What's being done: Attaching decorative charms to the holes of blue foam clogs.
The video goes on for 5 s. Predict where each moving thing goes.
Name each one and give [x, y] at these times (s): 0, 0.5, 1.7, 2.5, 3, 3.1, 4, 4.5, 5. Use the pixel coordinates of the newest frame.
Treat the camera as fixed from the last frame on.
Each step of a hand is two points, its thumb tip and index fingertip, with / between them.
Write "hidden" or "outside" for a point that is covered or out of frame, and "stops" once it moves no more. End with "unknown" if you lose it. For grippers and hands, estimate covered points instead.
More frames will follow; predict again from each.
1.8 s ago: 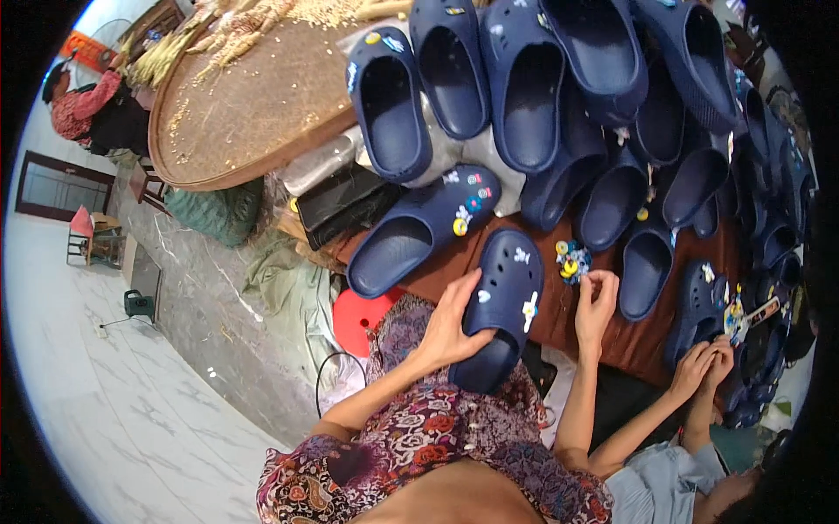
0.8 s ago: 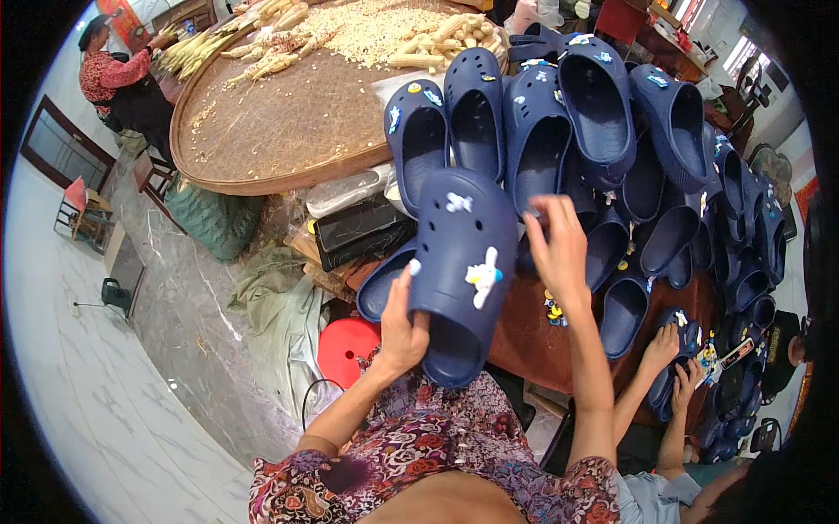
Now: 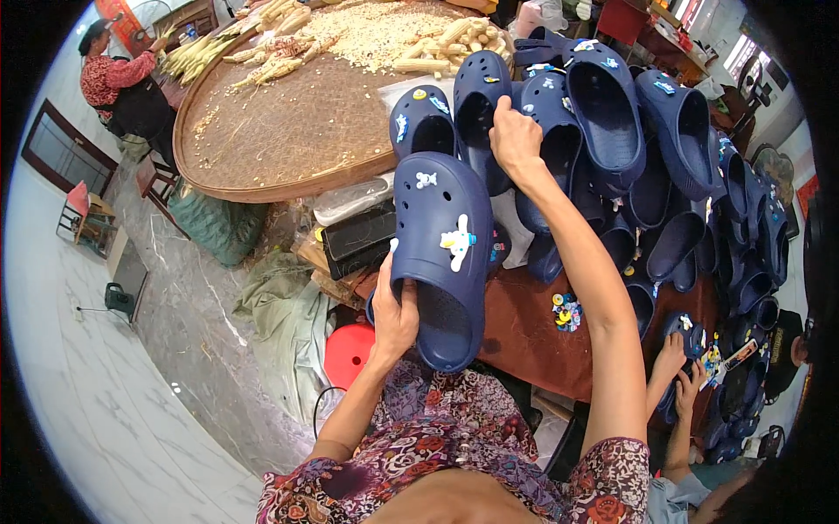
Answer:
navy clog with white puppy and heart charms: [442, 258] [442, 252] [502, 204] stops
navy clog with lollipop and mouse charms: [498, 245] [498, 245] [498, 245] [498, 245] [454, 275] [453, 283] [512, 332] [506, 343] [509, 348]
navy clog with small yellow charm: [481, 118] [552, 170] [557, 341] [561, 325] [499, 347] [497, 347] [451, 288] stops
navy clog with blue and yellow charms: [422, 127] [422, 127] [398, 146] [432, 172] stops
blue flower charm: [489, 254] [489, 254] [489, 254] [489, 254] [481, 257] [470, 269] [526, 328] [535, 325] [537, 325]
small white bunny charm: [480, 262] [480, 262] [480, 262] [480, 262] [468, 265] [456, 277] [510, 340] [528, 338] [531, 338]
left hand: [409, 277]/[397, 246] [407, 267]/[397, 239] [438, 134]/[429, 101] [442, 285]/[435, 276] [437, 273]/[437, 280] [421, 285]/[424, 283] [472, 357]/[483, 344] [511, 372]/[514, 359] [490, 354]/[498, 338]
right hand: [497, 124]/[507, 114] [582, 199]/[593, 183] [560, 371]/[569, 371] [564, 354]/[573, 353] [509, 377]/[521, 370] [504, 370]/[517, 363] [533, 338]/[532, 324] [547, 334]/[550, 321] [557, 321]/[559, 311]

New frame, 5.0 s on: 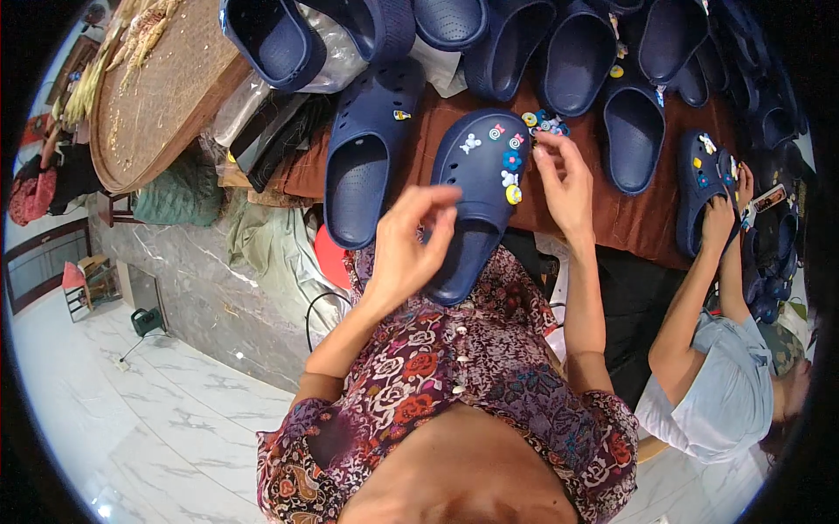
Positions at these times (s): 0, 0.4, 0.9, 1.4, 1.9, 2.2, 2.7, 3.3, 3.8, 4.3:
small white bunny charm: [509, 178] [509, 180] [509, 178] [509, 177] [511, 177] [511, 176] hidden hidden [515, 157] [460, 172]
left hand: [451, 215]/[456, 191] [460, 200]/[442, 163] [459, 203]/[443, 164] [457, 203]/[442, 164] [449, 205]/[443, 170] [450, 213]/[446, 177] [455, 218]/[448, 178] [459, 219]/[451, 178] [454, 217]/[446, 176] [452, 192]/[449, 159]
right hand: [536, 150]/[537, 137] [529, 148]/[533, 134] [497, 161]/[530, 156] [518, 150]/[532, 149] [562, 137]/[562, 134] [555, 139]/[561, 138] [497, 173]/[525, 176] [513, 171]/[526, 168] [521, 153]/[522, 148] [470, 173]/[469, 163]

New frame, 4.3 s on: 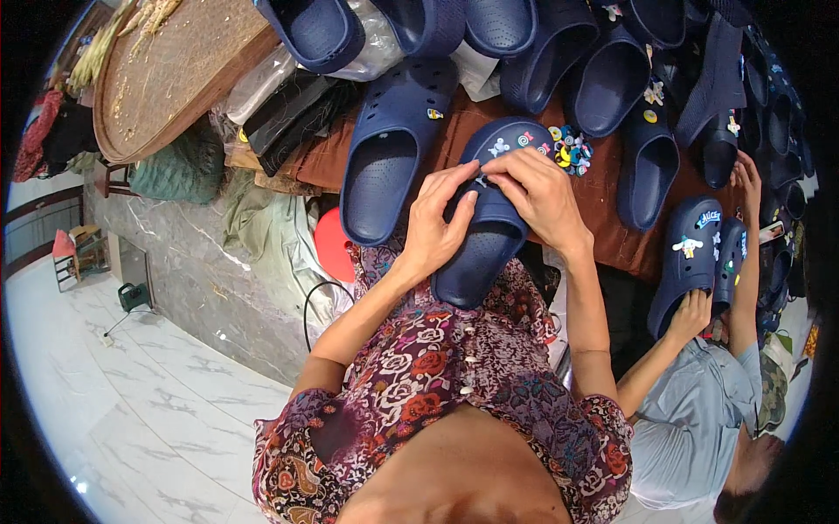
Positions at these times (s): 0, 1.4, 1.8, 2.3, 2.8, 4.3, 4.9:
left hand: [472, 196]/[473, 163] [463, 222]/[481, 181] [460, 217]/[484, 181] [461, 217]/[475, 180] [463, 224]/[478, 178] [463, 216]/[490, 174] [463, 217]/[491, 174]
right hand: [494, 179]/[495, 170] [527, 205]/[523, 196] [526, 205]/[522, 196] [525, 207]/[522, 198] [542, 159]/[549, 139] [516, 157]/[538, 119] [514, 142]/[530, 119]

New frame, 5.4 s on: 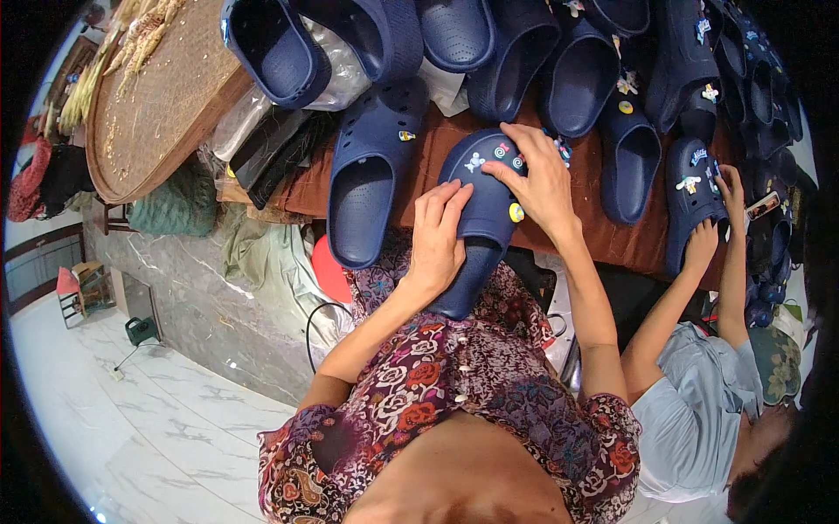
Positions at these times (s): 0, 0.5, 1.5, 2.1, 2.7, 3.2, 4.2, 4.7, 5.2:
navy clog with lollipop and mouse charms: [480, 217] [482, 218] [480, 219] [482, 215] [491, 216] [437, 118] outside outside outside
small white bunny charm: hidden hidden hidden [462, 187] [463, 190] [392, 73] outside outside hidden
left hand: [448, 229]/[469, 187] [449, 229]/[471, 186] [450, 230]/[469, 187] [447, 232]/[455, 185] [448, 234]/[453, 186] [418, 158]/[350, 99] outside outside outside
right hand: [490, 161]/[509, 126] [496, 149]/[502, 127] [498, 158]/[499, 150] [516, 157]/[526, 136] [541, 233]/[546, 205] [481, 227]/[488, 161] [499, 161]/[490, 145] [501, 191]/[495, 177] [507, 208]/[502, 196]

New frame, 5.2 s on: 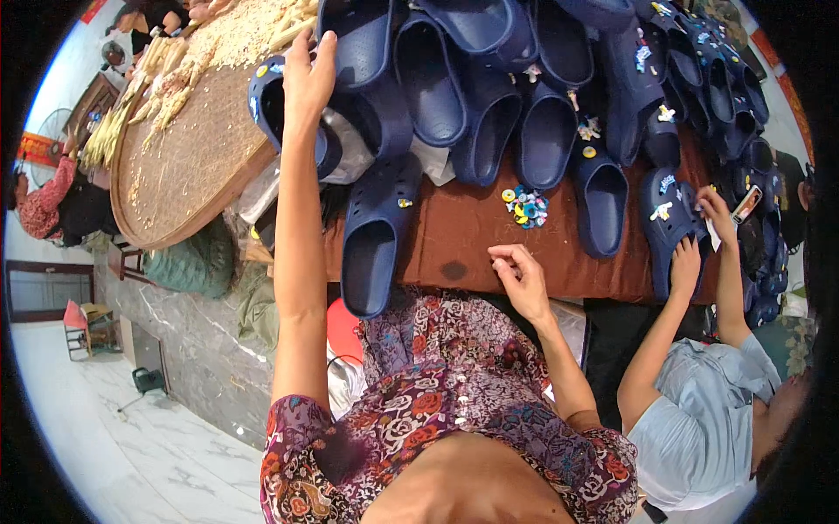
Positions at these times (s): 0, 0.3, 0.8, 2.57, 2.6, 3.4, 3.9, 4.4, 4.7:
navy clog with lollipop and mouse charms: [357, 29] [360, 65] [360, 65] hidden hidden hidden hidden hidden hidden
navy clog with small yellow charm: [379, 232] [379, 232] [383, 213] [438, 257] [439, 258] [439, 266] [437, 266] stops
round yellow charm: [509, 195] [509, 195] [509, 195] [482, 228] [482, 229] [487, 236] [485, 238] [478, 236] [476, 239]
left hand: [328, 37]/[310, 30] [342, 182]/[341, 165] [391, 220]/[396, 218] [447, 250]/[458, 233] [448, 251]/[458, 234] [458, 263]/[463, 249] [460, 268]/[465, 258] [450, 256]/[461, 244] [447, 257]/[460, 244]
right hand: [498, 262]/[492, 252] [474, 250]/[470, 237] [414, 224]/[412, 195] [482, 238]/[483, 219] [482, 239]/[484, 220] [491, 243]/[491, 234] [486, 243]/[488, 234] stops

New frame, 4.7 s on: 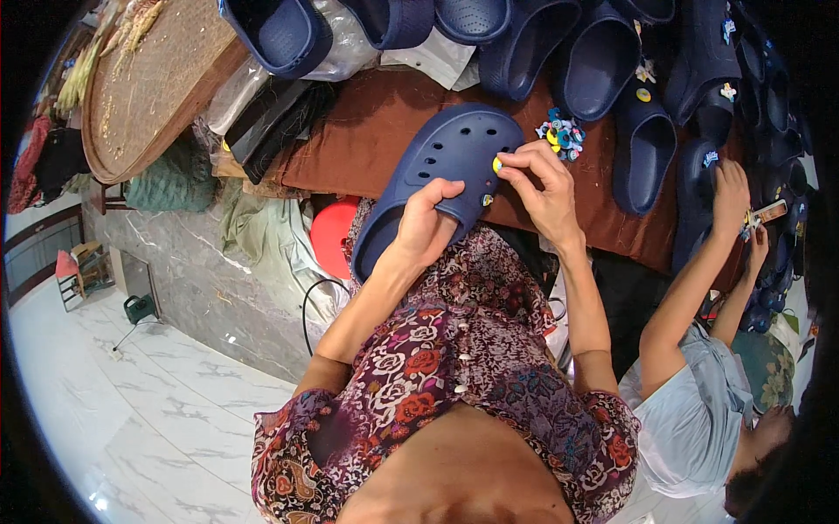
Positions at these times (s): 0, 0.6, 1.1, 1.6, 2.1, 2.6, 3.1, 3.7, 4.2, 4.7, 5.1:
blue flower charm: hidden hidden hidden hidden hidden [527, 145] [516, 146] [519, 155] [519, 154] [520, 169] [512, 174]
round yellow charm: [498, 164] [502, 165] [491, 164] [500, 166] [499, 170] [515, 179] [521, 183] [524, 191] [519, 188] [514, 204] [507, 209]
left hand: [457, 180]/[474, 164] [459, 186]/[476, 167] [452, 184]/[473, 156] [455, 182]/[471, 161] [452, 183]/[459, 163] [469, 182]/[475, 163] [483, 191]/[482, 171] [485, 199]/[482, 173] [478, 191]/[476, 167] [472, 202]/[469, 175] [459, 199]/[460, 177]
right hand: [503, 172]/[502, 157] [499, 172]/[507, 155] [488, 171]/[498, 160] [508, 175]/[507, 156] [558, 147]/[566, 133] [537, 144]/[536, 133] [521, 143]/[526, 121] [520, 152]/[521, 122] [523, 154]/[524, 126] [519, 170]/[529, 136] [513, 174]/[524, 146]

